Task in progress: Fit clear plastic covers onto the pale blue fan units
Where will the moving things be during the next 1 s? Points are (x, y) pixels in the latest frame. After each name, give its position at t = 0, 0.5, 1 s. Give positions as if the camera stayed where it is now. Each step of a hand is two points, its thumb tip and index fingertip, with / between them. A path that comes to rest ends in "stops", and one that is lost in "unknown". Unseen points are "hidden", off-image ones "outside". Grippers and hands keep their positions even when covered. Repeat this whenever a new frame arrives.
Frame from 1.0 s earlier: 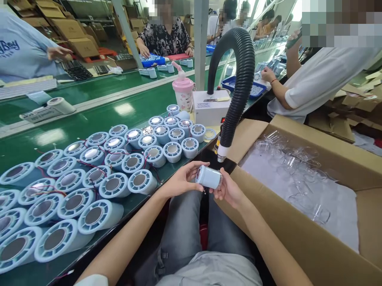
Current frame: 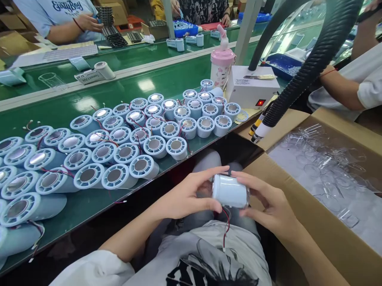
pale blue fan unit with clear cover: (230, 191) (227, 201) (230, 204)
left hand: (227, 212)/(231, 170) (220, 227)/(231, 176) (222, 234)/(229, 184)
right hand: (238, 209)/(237, 181) (235, 216)/(232, 190) (243, 232)/(236, 181)

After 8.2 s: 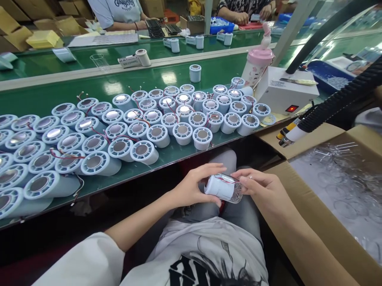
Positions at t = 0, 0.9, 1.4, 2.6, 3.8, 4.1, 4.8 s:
pale blue fan unit: (220, 187) (223, 191) (224, 192) (225, 195) (270, 151) (262, 165) (258, 178)
clear plastic cover: (230, 190) (228, 193) (229, 194) (231, 196) (271, 153) (264, 167) (259, 179)
left hand: (223, 210)/(227, 174) (222, 217)/(230, 174) (221, 219)/(230, 175) (217, 225)/(232, 180) (271, 158)/(272, 143) (265, 177)/(270, 155) (255, 191)/(264, 158)
right hand: (238, 179)/(239, 192) (234, 208)/(233, 185) (238, 204)/(234, 182) (242, 177)/(230, 204) (275, 162)/(278, 152) (269, 179)/(270, 158) (265, 191)/(265, 169)

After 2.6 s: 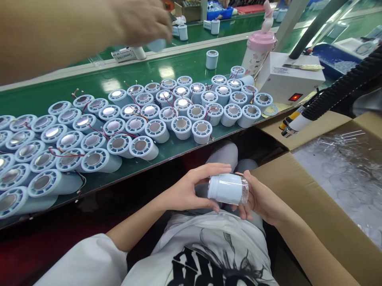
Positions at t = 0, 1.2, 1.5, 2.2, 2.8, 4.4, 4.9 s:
pale blue fan unit: (226, 188) (271, 143) (264, 157) (259, 170) (251, 170) (197, 41) (197, 41)
clear plastic cover: (232, 189) (273, 144) (265, 159) (260, 171) (253, 171) (197, 42) (197, 42)
left hand: (218, 217)/(232, 172) (273, 149)/(274, 134) (266, 169)/(271, 147) (256, 183)/(265, 150) (262, 192)/(259, 150) (201, 24)/(194, 24) (209, 143)/(190, 127)
right hand: (242, 170)/(231, 197) (276, 153)/(280, 143) (270, 171)/(272, 150) (266, 183)/(266, 160) (259, 194)/(270, 151) unknown

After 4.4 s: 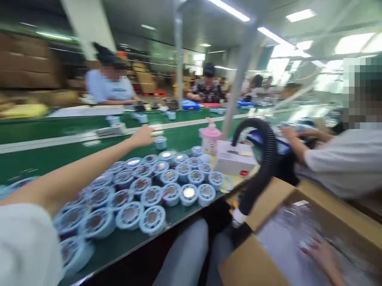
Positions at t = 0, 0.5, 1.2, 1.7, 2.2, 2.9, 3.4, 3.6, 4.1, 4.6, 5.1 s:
pale blue fan unit: (153, 219) (159, 228) (163, 266) (183, 284) (200, 278) (201, 285) outside (208, 277) (241, 238) (229, 243) (234, 268)
clear plastic cover: hidden hidden (213, 283) (211, 255) (207, 281) outside outside (213, 281) (244, 243) (234, 247) (237, 271)
left hand: (167, 137)/(164, 135) (169, 243)/(150, 220) (162, 261)/(166, 246) (194, 280)/(200, 271) outside/(211, 255) outside/(210, 252) outside/(210, 258) outside/(212, 241) (241, 245)/(241, 224) (224, 260)/(226, 224) outside/(236, 242)

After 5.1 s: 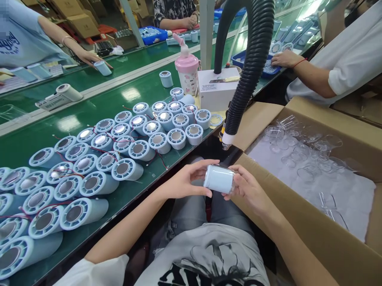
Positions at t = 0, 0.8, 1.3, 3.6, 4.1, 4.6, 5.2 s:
pale blue fan unit: (219, 180) (217, 197) (212, 199) (105, 112) stops
clear plastic cover: (222, 180) (220, 198) (214, 200) (106, 112) stops
pale blue fan unit: (82, 214) (82, 214) (82, 214) (82, 214) (92, 227) (106, 251) (168, 218)
left hand: (214, 198)/(220, 163) (214, 219)/(222, 180) (212, 225)/(219, 177) (9, 241)/(8, 252) (111, 216)/(80, 223) (70, 250)/(114, 233) (177, 217)/(177, 204)
right hand: (234, 173)/(227, 173) (234, 176)/(221, 206) (228, 214)/(224, 183) unknown

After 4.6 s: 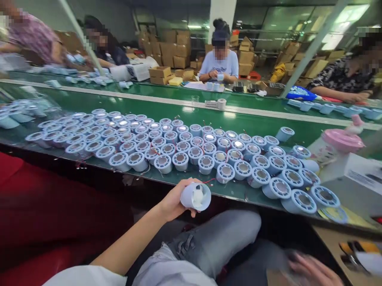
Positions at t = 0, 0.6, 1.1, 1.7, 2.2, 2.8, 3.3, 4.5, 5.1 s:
pale blue fan unit: (196, 196) (243, 230) (256, 234) (267, 242) (271, 251) (271, 254) (274, 256) (327, 259) (328, 248)
clear plastic cover: hidden (269, 245) (267, 244) (275, 250) (277, 257) (279, 261) (282, 264) (330, 268) (333, 257)
left hand: (194, 179)/(202, 191) (252, 238)/(256, 229) (260, 266)/(269, 230) (268, 263)/(274, 224) (263, 281)/(285, 234) (260, 282)/(287, 240) (262, 285)/(289, 242) (337, 270)/(337, 249) (344, 260)/(338, 241)

